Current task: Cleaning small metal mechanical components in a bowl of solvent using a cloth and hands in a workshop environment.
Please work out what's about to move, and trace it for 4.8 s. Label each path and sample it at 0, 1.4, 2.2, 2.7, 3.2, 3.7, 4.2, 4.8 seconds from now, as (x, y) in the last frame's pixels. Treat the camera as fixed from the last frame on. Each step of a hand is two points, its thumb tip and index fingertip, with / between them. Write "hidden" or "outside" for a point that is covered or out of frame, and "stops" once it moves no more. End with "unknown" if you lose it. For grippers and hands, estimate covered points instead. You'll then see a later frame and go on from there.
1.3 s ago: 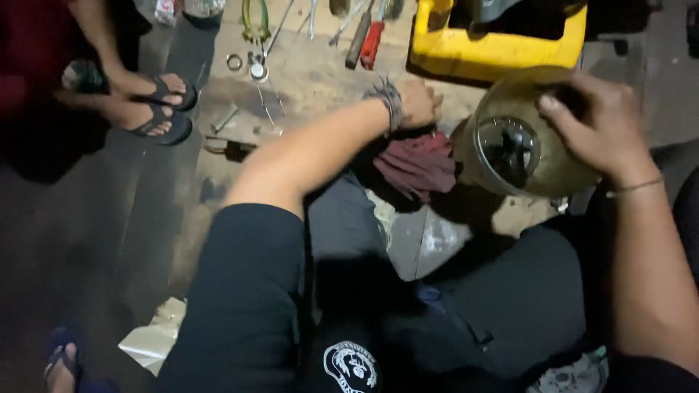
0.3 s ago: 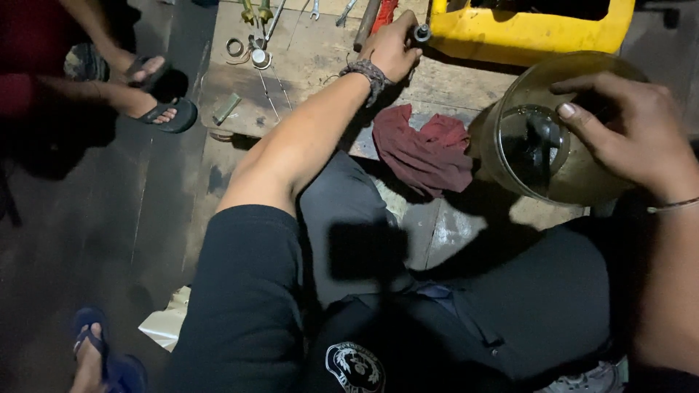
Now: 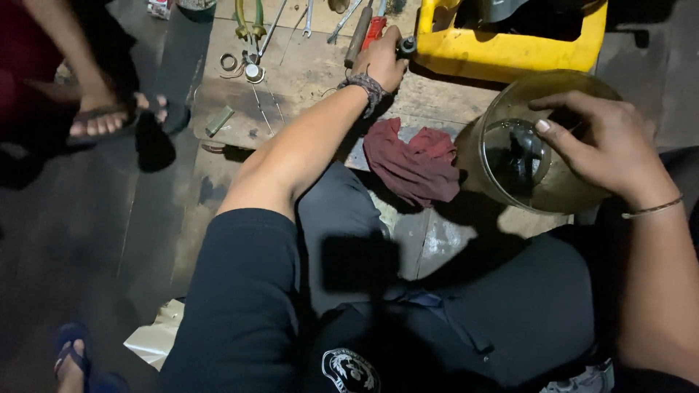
dark red cloth: (411, 162) (393, 149) (363, 144) (288, 43) (300, 74) (336, 71) (350, 109) (330, 148)
left hand: (404, 59)/(397, 43) (366, 82)/(356, 62) outside/(332, 17) outside (197, 13)/outside (239, 6)/outside (355, 45)/outside (378, 58)/outside
right hand: (541, 125)/(537, 107) (414, 159)/(418, 162) (422, 104)/(429, 117) (275, 81)/(292, 41) unknown

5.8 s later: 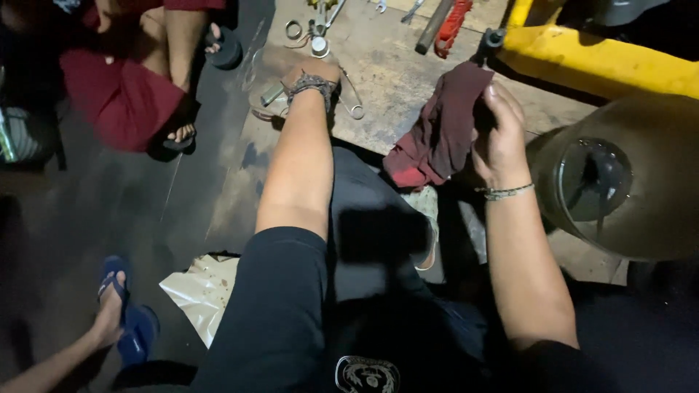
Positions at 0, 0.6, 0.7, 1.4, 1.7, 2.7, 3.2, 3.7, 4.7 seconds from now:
dark red cloth: (440, 128) (438, 136) (445, 142) (474, 154) stops
wire spark striker with round cup: (340, 79) (338, 49) (359, 33) (462, 56) (451, 50) (495, 71) (504, 75) (498, 85) (507, 88)
left hand: (336, 60)/(313, 66) (333, 65)/(332, 74) (355, 41)/(361, 46) (460, 19)/(478, 17) (423, 10)/(488, 10) (478, 57)/(520, 62) (479, 2)/(526, 28) (484, 29)/(519, 54) (489, 29)/(525, 53)
right hand: (488, 90)/(474, 80) (472, 95)/(480, 98) (473, 94)/(502, 93) (442, 112)/(449, 92) (441, 114)/(444, 89) (456, 112)/(464, 103) (464, 109)/(483, 97) (475, 106)/(480, 105) (482, 98)/(494, 103)

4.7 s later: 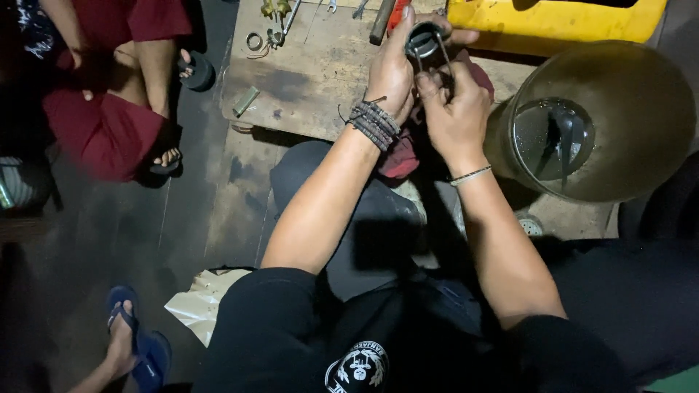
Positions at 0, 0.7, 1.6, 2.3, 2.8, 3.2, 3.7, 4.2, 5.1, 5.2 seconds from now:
wire spark striker with round cup: (430, 61) (433, 66) (430, 67) (428, 72) (431, 70) (431, 72) (426, 69) (421, 79) stops
left hand: (407, 10)/(446, 27) (409, 20)/(448, 39) (410, 26)/(451, 44) (406, 24)/(443, 44) (406, 30)/(447, 46) (409, 35)/(450, 51) (405, 36)/(441, 49) (406, 33)/(442, 52) stops
right hand: (420, 76)/(433, 79) (420, 79)/(436, 89) (427, 79)/(429, 87) (420, 80)/(422, 83) (431, 77)/(424, 85) (430, 79)/(424, 94) (422, 81)/(416, 89) (415, 85)/(416, 101) stops

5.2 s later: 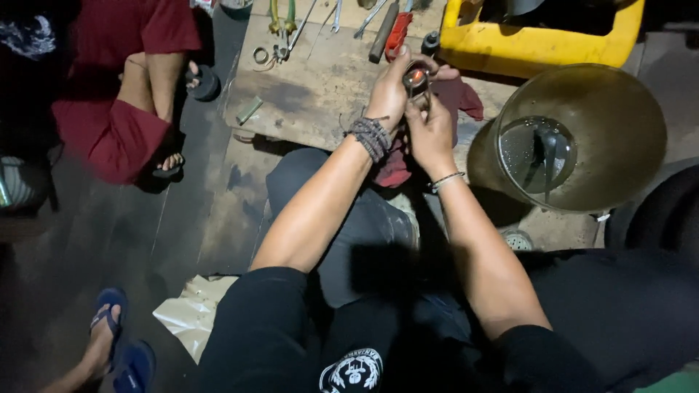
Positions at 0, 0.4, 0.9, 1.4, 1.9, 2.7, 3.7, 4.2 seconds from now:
wire spark striker with round cup: (418, 92) (433, 67) (444, 56) (416, 77) (414, 88) (433, 98) (422, 93) (423, 96)
left hand: (407, 44)/(437, 65) (375, 26)/(407, 21) (377, 23)/(395, 46) (423, 76)/(426, 68) (413, 71)/(425, 91) (412, 73)/(442, 78) (397, 59)/(424, 60) (399, 62)/(436, 67)
right hand: (410, 98)/(412, 110) (421, 86)/(431, 92) (423, 97)/(439, 62) (409, 114)/(432, 52) (423, 90)/(431, 70) (425, 104)/(436, 117) (416, 112)/(428, 111) (407, 108)/(422, 128)

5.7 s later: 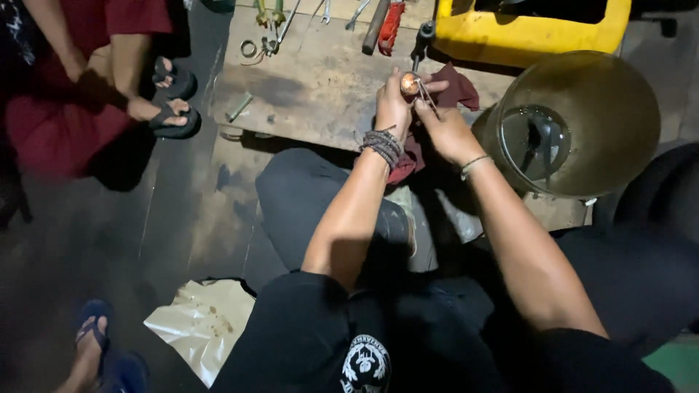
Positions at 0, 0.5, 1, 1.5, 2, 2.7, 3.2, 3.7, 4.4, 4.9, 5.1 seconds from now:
wire spark striker with round cup: (421, 96) (455, 88) outside (639, 48) (590, 28) (478, 124) (374, 67) (404, 103) (365, 118) (337, 104) (336, 110)
left hand: (398, 70)/(426, 80) (363, 60)/(381, 56) (524, 133)/(521, 113) (545, 145)/(557, 109) (590, 88)/(596, 57) (484, 167)/(507, 156) (357, 32)/(392, 32) (383, 51)/(409, 62) (359, 99)/(356, 96) (326, 94)/(317, 91) (319, 89)/(310, 83)
right hand: (413, 105)/(414, 128) (432, 91)/(456, 74) (566, 55)/(583, 12) (615, 107)/(648, 57) (562, 113)/(574, 64) (450, 192)/(466, 162) (421, 235)/(442, 204) (423, 249)/(428, 218) (414, 265)/(414, 231) (408, 214)/(417, 189) (399, 197)/(409, 174)

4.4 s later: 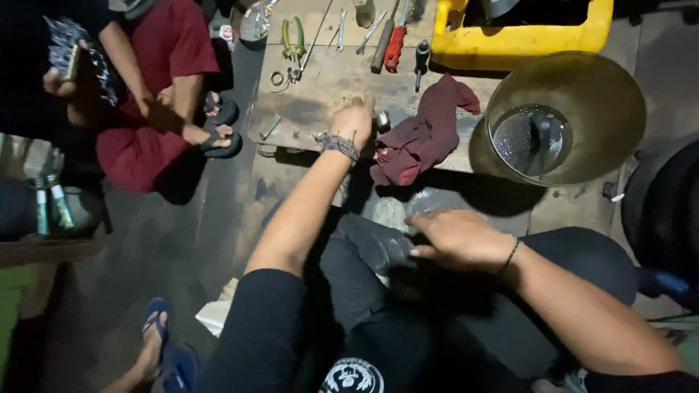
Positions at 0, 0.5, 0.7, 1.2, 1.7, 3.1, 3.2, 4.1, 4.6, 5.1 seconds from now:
dark red cloth: (424, 133) (424, 133) (424, 133) (409, 127) (397, 117) (406, 123) (409, 124) (418, 129) (423, 129) (418, 136)
wire spark striker with round cup: (371, 131) (349, 121) stops
small silver wrench: (341, 31) (341, 31) (341, 31) (341, 31) (341, 31) (334, 36) (333, 35) (381, 90) (403, 108) (433, 122)
left hand: (368, 115)/(367, 113) (341, 113)/(334, 111) (334, 110)/(327, 105) (341, 108)/(335, 102) (372, 153)/(365, 129) (342, 52)/(334, 57) (340, 58)/(334, 63) (374, 111)/(380, 112) (388, 132)/(391, 132) (405, 149)/(409, 148)
right hand: (414, 255)/(416, 226) (412, 212)/(422, 191) (403, 198)/(413, 177) (407, 144)/(411, 131) (426, 102)/(428, 90) (403, 152)/(412, 137) (407, 150)/(413, 137) (455, 120)/(446, 129) (440, 152)/(430, 148) (420, 153)/(419, 141)

